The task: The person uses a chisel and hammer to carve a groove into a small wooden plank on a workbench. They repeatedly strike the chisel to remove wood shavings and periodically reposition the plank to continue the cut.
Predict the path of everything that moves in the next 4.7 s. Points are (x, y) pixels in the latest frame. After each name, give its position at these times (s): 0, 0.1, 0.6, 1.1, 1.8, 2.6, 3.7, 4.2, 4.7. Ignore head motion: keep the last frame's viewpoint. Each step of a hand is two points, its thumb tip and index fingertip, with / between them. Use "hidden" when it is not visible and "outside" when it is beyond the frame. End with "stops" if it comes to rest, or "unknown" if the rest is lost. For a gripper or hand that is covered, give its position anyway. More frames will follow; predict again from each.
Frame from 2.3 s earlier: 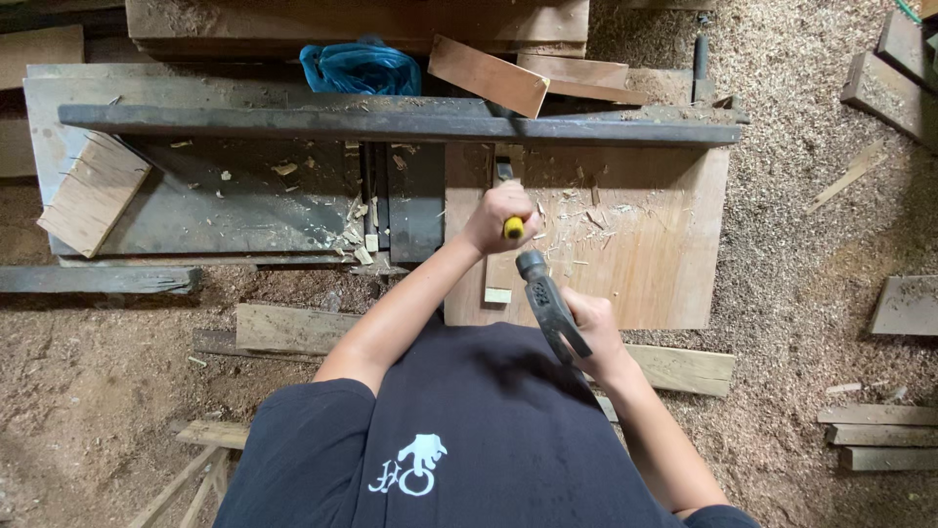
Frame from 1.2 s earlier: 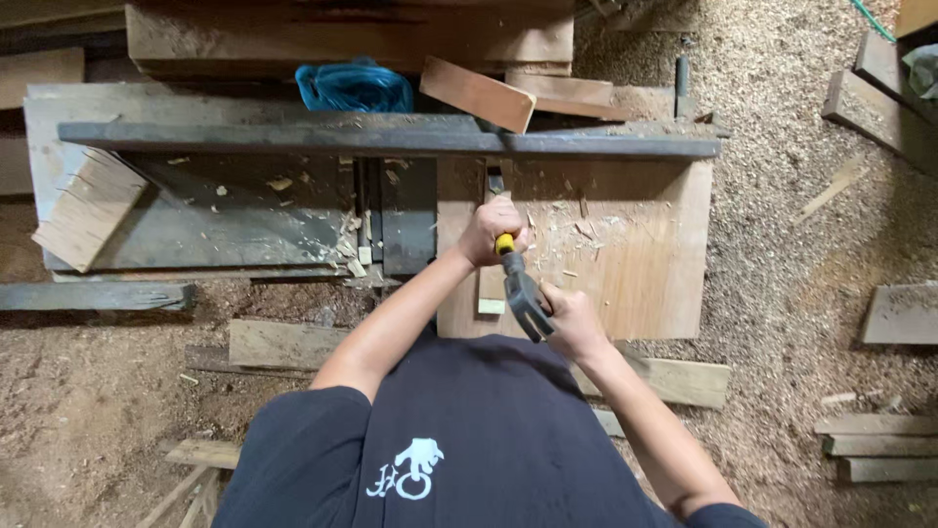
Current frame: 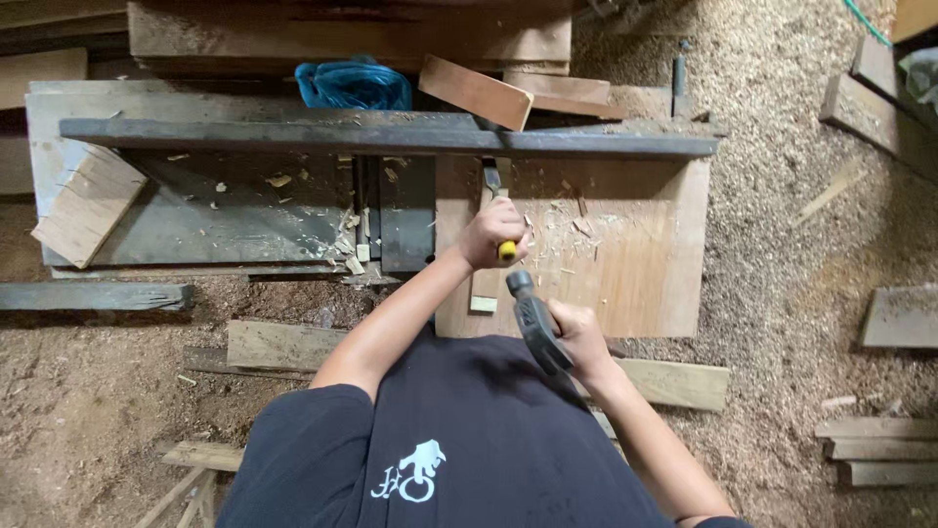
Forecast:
yellow-handled chisel: (506, 248) (507, 265) (518, 251) (519, 252) (521, 248) (519, 250) (514, 263) (511, 273) (519, 283)
claw hammer: (536, 324) (540, 327) (543, 318) (548, 319) (549, 319) (558, 329) (541, 314) (541, 326) (567, 312)
left hand: (525, 243)/(511, 243) (526, 258)/(513, 259) (539, 242)/(523, 247) (540, 246)/(522, 249) (542, 245)/(523, 248) (539, 241)/(520, 246) (532, 254)/(516, 260) (530, 268)/(516, 268) (535, 276)/(520, 273)
right hand: (533, 327)/(549, 327) (538, 331)/(563, 335) (541, 326)/(561, 330) (545, 324)/(560, 327) (546, 325)/(557, 326) (543, 321)/(546, 319) (547, 315)/(556, 315) (556, 319)/(557, 315) (566, 315)/(583, 319)

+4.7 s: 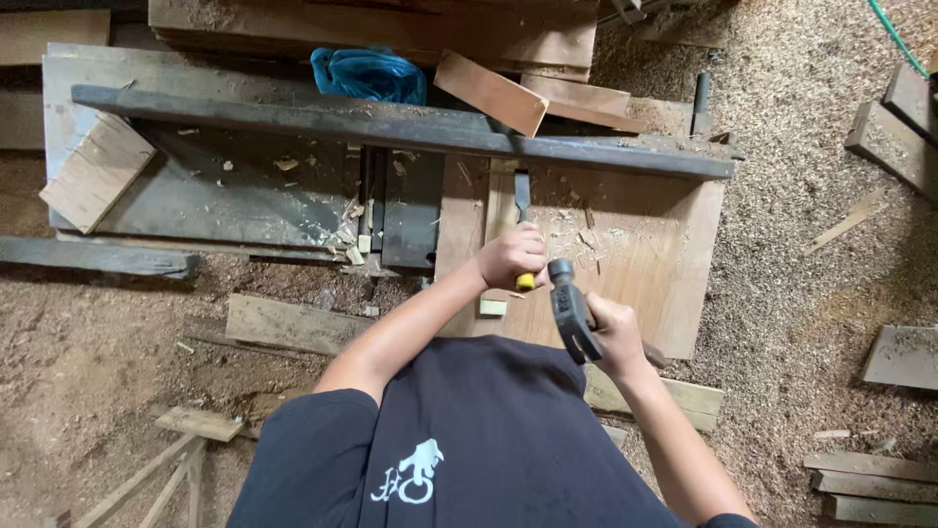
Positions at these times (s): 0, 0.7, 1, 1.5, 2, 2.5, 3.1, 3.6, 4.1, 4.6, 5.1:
yellow-handled chisel: (525, 279) (523, 253) (524, 256) (522, 254) (521, 244) (518, 245) (514, 279) (515, 252) (517, 248) (511, 263) (511, 247)
claw hammer: (572, 312) (560, 326) (560, 321) (557, 323) (538, 321) (518, 307) (543, 316) (554, 338) (532, 307) (540, 316) (530, 299)
left hand: (542, 273)/(527, 269) (544, 243)/(524, 248) (543, 247)/(526, 251) (541, 245)/(525, 248) (538, 239)/(522, 242) (536, 238)/(523, 242) (528, 275)/(527, 265) (533, 243)/(518, 242) (535, 243)/(520, 242) (530, 257)/(521, 254) (531, 249)/(515, 248)
right hand: (571, 315)/(588, 320) (555, 328)/(572, 333) (554, 324)/(569, 328) (553, 327)/(568, 329) (546, 323)/(565, 325) (534, 318)/(547, 317) (555, 322)/(571, 321) (561, 329)/(565, 324) (539, 314)/(556, 313) (544, 323)/(561, 319) (536, 312)/(539, 307)

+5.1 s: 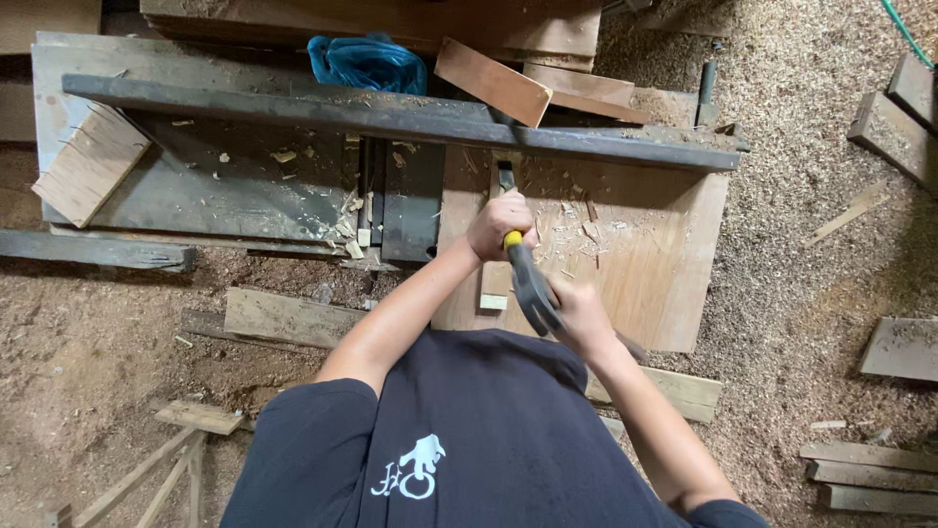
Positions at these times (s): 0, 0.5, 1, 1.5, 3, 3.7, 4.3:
yellow-handled chisel: (513, 238) (510, 246) (506, 263) (506, 244) (508, 251) (505, 238) (503, 238)
claw hammer: (532, 290) (523, 297) (540, 319) (537, 313) (534, 311) (522, 295) (521, 308)
right hand: (538, 304)/(540, 299) (537, 304)/(548, 306) (539, 315)/(565, 319) (541, 320)/(559, 317) (534, 318)/(553, 319) (531, 305)/(547, 305) (526, 315)/(540, 312)

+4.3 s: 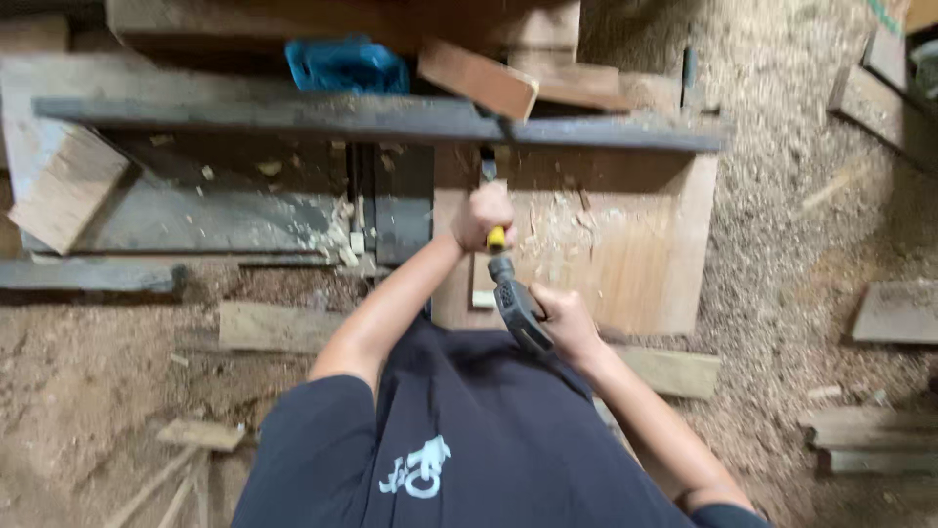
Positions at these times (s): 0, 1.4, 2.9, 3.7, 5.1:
yellow-handled chisel: (495, 236) (508, 236) (508, 241) (500, 285) (495, 263)
claw hammer: (516, 307) (535, 314) (541, 293) (603, 278) (547, 264)
small narrow pale wooden plank: (482, 265) (482, 265) (482, 265) (482, 265) (572, 267)
left hand: (513, 234)/(497, 231) (528, 231)/(514, 233) (529, 244)/(513, 242) (529, 273)/(509, 280) (518, 250)/(506, 268)
right hand: (522, 313)/(535, 310) (530, 320)/(547, 318) (531, 311)/(537, 305) (589, 302)/(595, 309) (548, 287)/(563, 299)

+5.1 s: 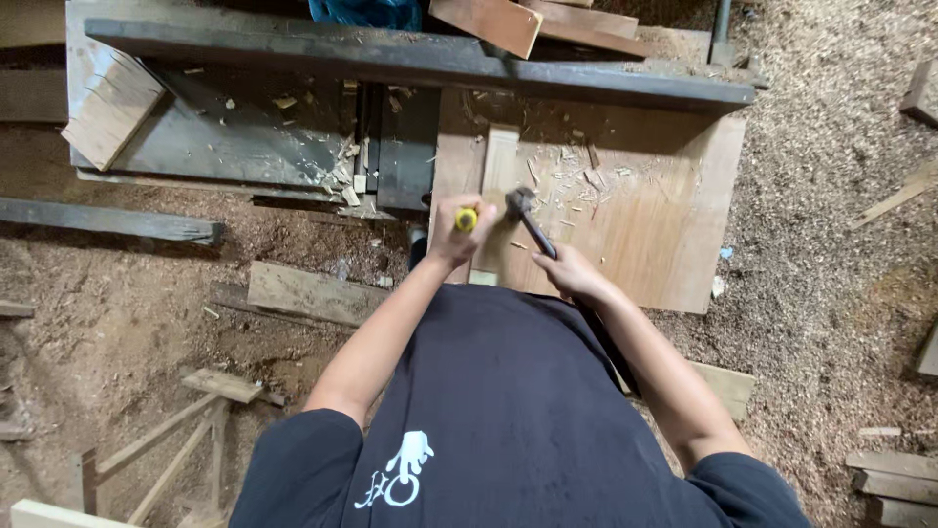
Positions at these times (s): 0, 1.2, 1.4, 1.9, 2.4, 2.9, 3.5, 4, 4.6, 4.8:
yellow-handled chisel: (466, 220) (458, 206) (455, 192) (455, 178) (477, 229) (506, 207) (513, 199) (513, 199) (513, 186) (512, 190)
claw hammer: (533, 229) (531, 206) (534, 191) (534, 192) (559, 208) (577, 235) (564, 248) (541, 260) (538, 256) (549, 270)
small narrow pale wooden plank: (495, 205) (482, 196) (482, 188) (479, 179) (452, 230) stops
left hand: (490, 207)/(478, 225) (483, 190)/(472, 207) (480, 176)/(472, 193) (479, 162)/(471, 176) (510, 213)/(487, 223) (536, 203)/(509, 201) (535, 196)/(523, 197) (535, 199)/(518, 205) (536, 187)/(517, 192) (536, 178)/(515, 189)
right hand: (533, 252)/(548, 266) (523, 225)/(536, 243) (522, 211)/(533, 229) (524, 213)/(530, 226) (538, 242)/(543, 250) (555, 260)/(557, 263) (541, 271)/(549, 282) (533, 276)/(535, 275) stops

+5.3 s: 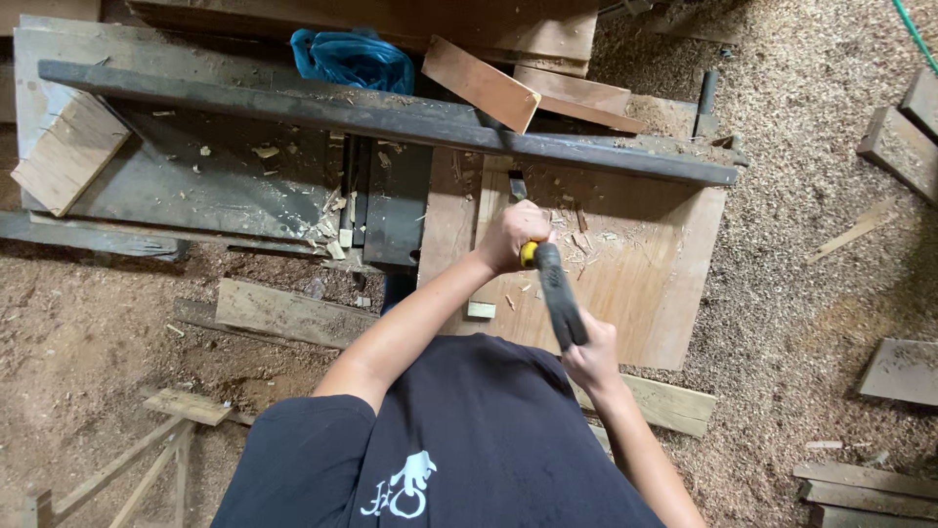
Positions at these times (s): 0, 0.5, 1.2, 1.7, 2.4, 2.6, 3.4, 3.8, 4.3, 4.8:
yellow-handled chisel: (529, 251) (533, 281) (522, 268) (527, 250) (526, 244) (526, 244) (524, 242) (519, 250) (515, 256) (525, 234)
claw hammer: (560, 298) (573, 304) (570, 306) (549, 313) (544, 303) (540, 301) (521, 298) (560, 309) (541, 288) (540, 289)
left hand: (554, 245)/(536, 247) (549, 277)/(538, 272) (538, 259)/(543, 253) (548, 251)/(534, 251) (551, 249)/(528, 246) (548, 248)/(530, 246) (546, 242)/(528, 240) (536, 253)/(522, 249) (536, 254)/(528, 248) (545, 236)/(525, 234)
right hand: (567, 331)/(560, 318) (561, 321)/(568, 326) (571, 332)/(569, 331) (552, 339)/(563, 343) (564, 343)/(558, 336) (554, 342)/(558, 336) (549, 332)/(556, 326) (550, 332)/(559, 333) (560, 323)/(560, 325) (555, 320)/(554, 320)

